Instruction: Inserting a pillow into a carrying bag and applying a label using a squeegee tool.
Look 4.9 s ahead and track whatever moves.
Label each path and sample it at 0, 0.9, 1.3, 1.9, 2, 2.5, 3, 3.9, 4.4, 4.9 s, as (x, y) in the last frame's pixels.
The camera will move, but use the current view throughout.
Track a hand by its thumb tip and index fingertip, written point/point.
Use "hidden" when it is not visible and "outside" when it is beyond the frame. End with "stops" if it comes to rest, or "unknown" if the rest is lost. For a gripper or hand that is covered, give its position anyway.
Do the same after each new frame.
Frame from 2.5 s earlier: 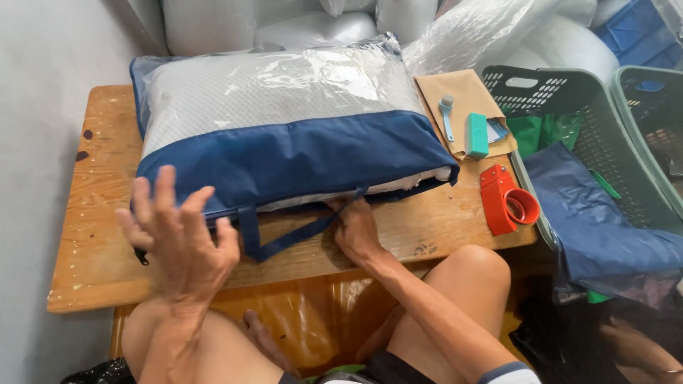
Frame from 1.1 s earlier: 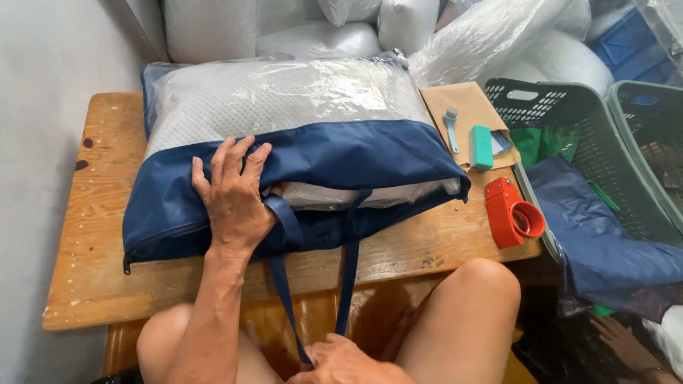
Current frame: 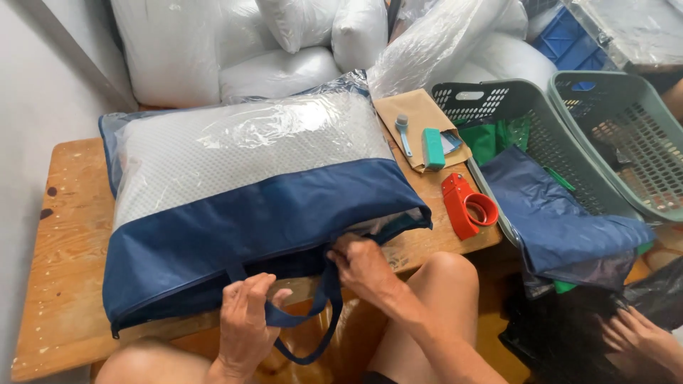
navy and clear plastic carrying bag: (256, 203) (268, 204) (266, 198) (269, 196) (268, 195) (270, 189) (274, 196) (278, 190) stops
white textured pillow: (254, 171) (264, 175) (263, 168) (261, 163) (262, 162) (263, 157) (267, 167) stops
left hand: (289, 292)/(275, 281) (323, 352)/(305, 287) (340, 303)/(314, 248) (328, 285)/(325, 261) (327, 290)/(328, 261) (327, 292)/(318, 269) (334, 297)/(326, 269) (157, 172)/(144, 167) (159, 166)/(154, 168) (193, 167)/(158, 148)
right hand: (334, 258)/(333, 254) (323, 246)/(322, 236) (320, 257)/(321, 242) (307, 216)/(307, 206) (302, 216)/(303, 203) (275, 241)/(273, 226) (273, 224)/(266, 220) (281, 251)/(270, 244) (282, 234)/(271, 233) (284, 238)/(271, 235)

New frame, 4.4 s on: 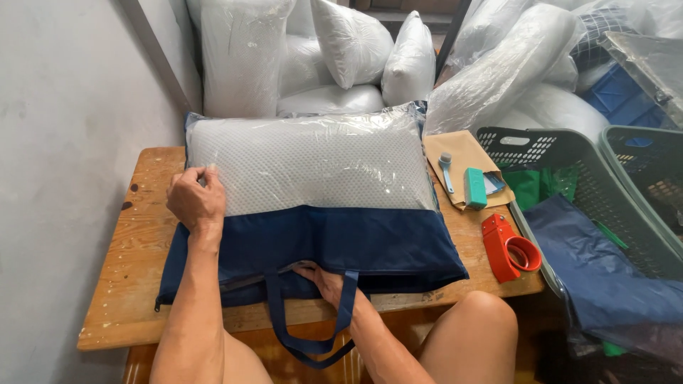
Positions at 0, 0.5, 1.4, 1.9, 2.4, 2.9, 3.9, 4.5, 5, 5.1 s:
navy and clear plastic carrying bag: (313, 209) (311, 207) (309, 207) (307, 214) (306, 224) (308, 230) (300, 232) (307, 230) (306, 223) (309, 220)
white textured pillow: (309, 183) (309, 180) (307, 177) (302, 182) (304, 193) (305, 195) (298, 197) (303, 198) (302, 192) (303, 187)
left hand: (211, 172)/(207, 173) (245, 176)/(215, 156) (251, 173)/(225, 153) (219, 179)/(205, 192) (299, 126)/(282, 102) (321, 158)/(304, 137) (337, 171)/(305, 131) (306, 193)/(259, 142) (227, 222)/(199, 209) (230, 219)/(201, 206)
right hand: (314, 250)/(303, 248) (316, 254)/(303, 249) (343, 143)/(361, 117) (385, 146)/(412, 129) (339, 151)/(357, 113) (329, 164)/(346, 136) (350, 166)/(363, 134) (346, 170)/(370, 129) (386, 194)/(423, 158) (387, 193)/(423, 157)

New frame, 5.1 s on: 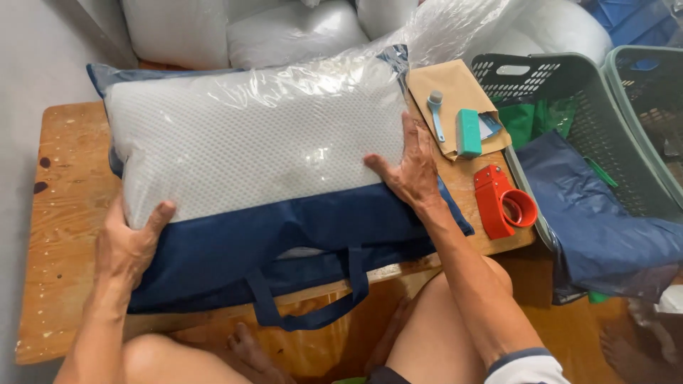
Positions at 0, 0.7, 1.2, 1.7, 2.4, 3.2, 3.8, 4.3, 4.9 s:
navy and clear plastic carrying bag: (280, 187) (279, 175) (270, 177) (285, 169) stops
white textured pillow: (269, 151) (270, 140) (262, 142) (277, 138) stops
white and teal QOZY label card: hidden hidden hidden (481, 129) (477, 127) (479, 122) (488, 140) (489, 137) (497, 119)
left hand: (173, 206)/(138, 187) (139, 231)/(130, 256) (128, 216)/(74, 213) (331, 192)/(305, 138) (339, 190)/(322, 136) (340, 188)/(323, 134) (339, 189)/(322, 134) (340, 191)/(323, 137) (372, 176)/(343, 109)
right hand: (365, 161)/(407, 114) (376, 173)/(415, 137) (392, 172)/(411, 148) (497, 124)/(493, 123) (474, 126)/(487, 126) (496, 120)/(511, 116) (542, 132)/(549, 127) (520, 129)/(521, 127) (571, 84)/(577, 80)

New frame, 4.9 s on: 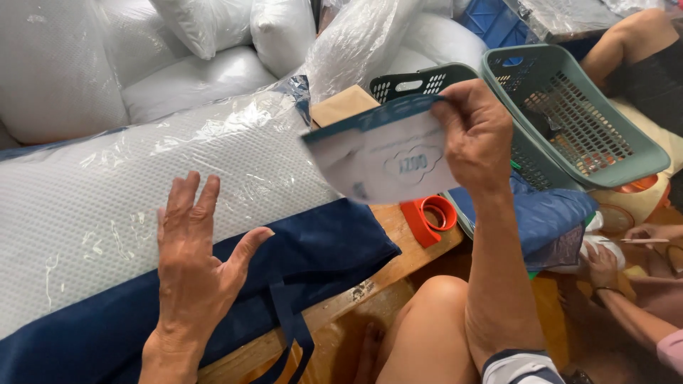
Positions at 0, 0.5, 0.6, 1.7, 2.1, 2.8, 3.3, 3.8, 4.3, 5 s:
white and teal QOZY label card: (382, 153) (240, 213) (230, 215) (244, 232) (245, 219) (215, 201) (195, 202) (228, 213) (244, 211) (238, 198)
teal rectangular brush squeegee: (376, 151) (375, 148) (378, 150) (246, 168) (305, 141) (347, 135) (265, 200) (267, 155) (297, 131) (240, 205)
left hand: (270, 242)/(215, 182) (189, 239)/(172, 218) (176, 239)/(158, 220) (200, 238)/(178, 237) (196, 240)/(176, 239) (175, 232)/(144, 225) (206, 248)/(177, 236) (204, 231)/(137, 213) (211, 240)/(154, 225) (205, 237)/(156, 226)
right hand: (436, 108)/(439, 105) (368, 141)/(376, 137) (372, 155)/(385, 144) (246, 189)/(233, 168) (292, 163)/(297, 140) (340, 140)/(356, 130) (261, 217)/(254, 202) (257, 184)/(263, 146) (286, 149)/(283, 118) (246, 225)/(227, 186)

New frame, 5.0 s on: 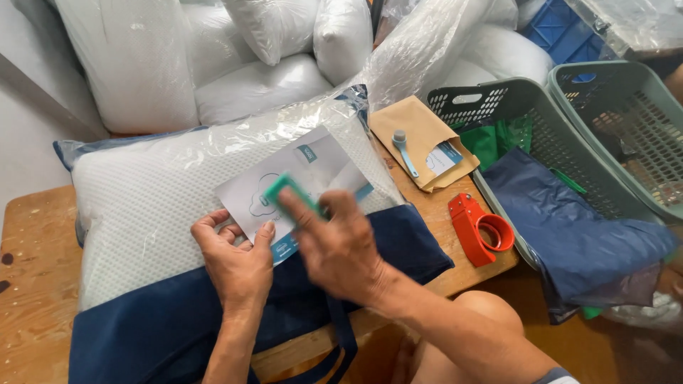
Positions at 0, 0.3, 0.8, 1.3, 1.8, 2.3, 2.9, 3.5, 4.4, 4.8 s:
white and teal QOZY label card: (296, 194) (294, 198) (324, 201) (316, 207) (311, 199) (311, 199) (305, 286) (303, 225) (296, 223) (293, 213)
teal rectangular brush squeegee: (296, 201) (366, 166) (436, 126) (349, 138) (359, 152) (369, 174) (337, 253) (329, 174) (329, 170) (311, 215)
left hand: (265, 228)/(223, 214) (267, 229)/(231, 216) (286, 227)/(301, 221) (279, 249)/(294, 229) (278, 247)/(287, 225) (279, 244)/(289, 225) (272, 237)/(266, 230) (285, 234)/(255, 220) (278, 234)/(247, 224) (262, 236)/(234, 225)
right hand: (304, 219)/(293, 181) (358, 180)/(357, 144) (416, 153)/(445, 116) (345, 149)/(343, 121) (353, 167)/(352, 133) (360, 191)/(361, 158) (369, 260)/(328, 245) (326, 195)/(325, 158) (331, 186)/(320, 154) (318, 228)/(303, 203)

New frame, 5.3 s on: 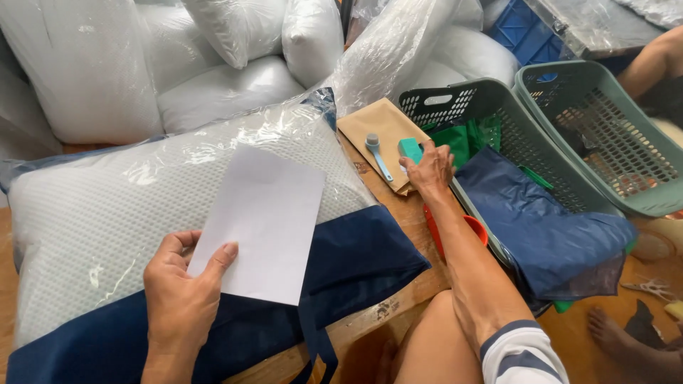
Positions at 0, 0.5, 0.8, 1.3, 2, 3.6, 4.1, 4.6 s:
navy and clear plastic carrying bag: (203, 245) (203, 245) (203, 245) (203, 245) (223, 254) hidden hidden (242, 246)
white and teal QOZY label card: (259, 224) (298, 249) (301, 240) (284, 245) (381, 343) (242, 215) (236, 199) (231, 203)
teal rectangular brush squeegee: (414, 156) (422, 169) stops
left hand: (230, 250)/(207, 241) (255, 274)/(259, 290) (158, 250)/(178, 226) (245, 285)/(220, 280) outside unknown
right hand: (404, 157)/(422, 141) (350, 218)/(330, 178) (353, 235)/(341, 173) (386, 281)/(336, 263) (399, 379)/(388, 362) (275, 293)/(270, 288) (280, 303)/(272, 301) (335, 335)/(327, 329)

